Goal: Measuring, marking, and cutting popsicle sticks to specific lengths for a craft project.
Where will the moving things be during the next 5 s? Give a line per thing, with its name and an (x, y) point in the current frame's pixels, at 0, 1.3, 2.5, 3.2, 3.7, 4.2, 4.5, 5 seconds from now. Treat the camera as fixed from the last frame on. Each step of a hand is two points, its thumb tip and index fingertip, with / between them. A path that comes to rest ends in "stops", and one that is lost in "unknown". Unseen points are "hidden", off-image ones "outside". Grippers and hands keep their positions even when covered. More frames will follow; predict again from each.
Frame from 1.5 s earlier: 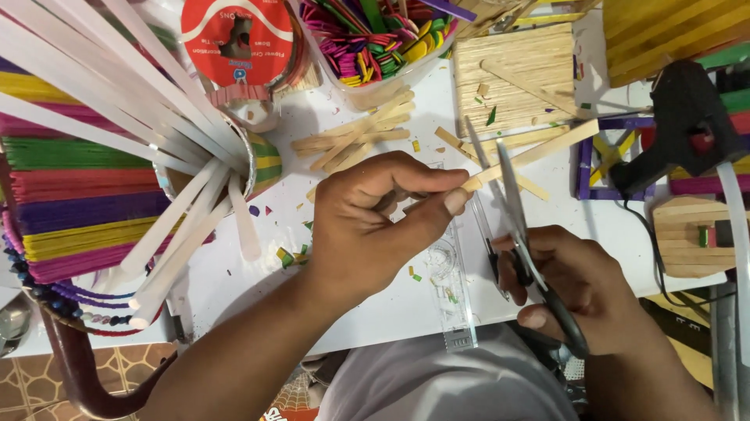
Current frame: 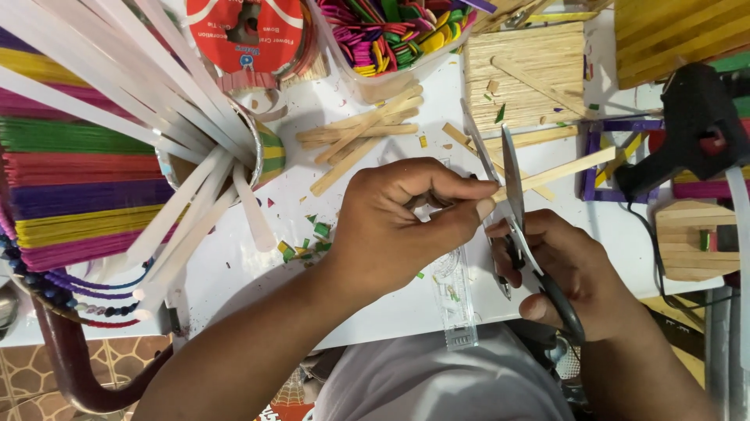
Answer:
black-handled scissors: (524, 248) (569, 230) (539, 211) stops
plain wooden popsicle stick: (551, 175) (497, 194) (459, 171) (440, 149) (443, 144) (459, 158) (453, 152) (469, 240)
short wooden stick piece: hidden hidden hidden hidden (465, 134) (463, 190) (464, 181) (578, 195)
left hand: (483, 203)/(489, 193) (485, 201)/(507, 153) (462, 183)/(466, 143) (445, 156)/(441, 123) (453, 157)/(430, 148) (463, 167)/(467, 153) (458, 167)/(460, 162) (472, 245)/(461, 247)
right hand: (531, 310)/(494, 236) (532, 293)/(531, 225) (493, 132)/(482, 105) (525, 133)/(502, 120) (475, 184)/(480, 161) (461, 189)/(465, 176) (491, 187)/(476, 182) (542, 187)/(516, 175)

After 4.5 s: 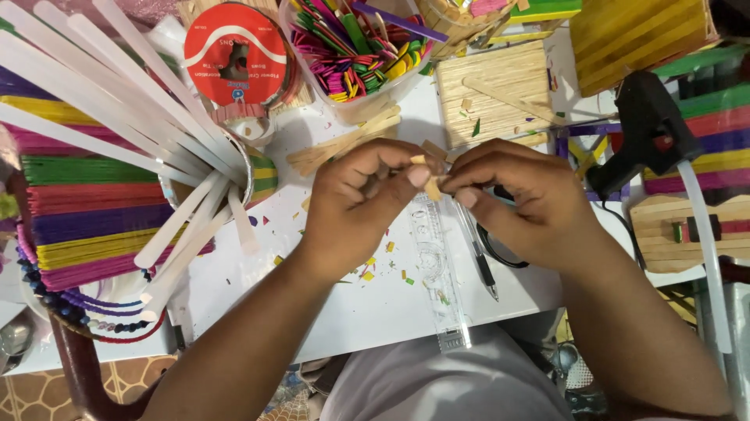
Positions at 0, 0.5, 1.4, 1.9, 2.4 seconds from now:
plain wooden popsicle stick: (418, 161) (438, 239) (431, 189) (440, 181) (423, 164)
short wooden stick piece: (434, 187) (540, 194) (444, 182) (449, 184) (485, 95)
left hand: (423, 175)/(427, 170) (440, 243)/(431, 246) (437, 201)/(429, 203) (444, 191)/(431, 186) (426, 178)/(413, 173)
right hand: (457, 191)/(445, 187) (509, 189)/(483, 179) (450, 207)/(451, 179) (445, 199)/(452, 188) (496, 113)/(498, 111)

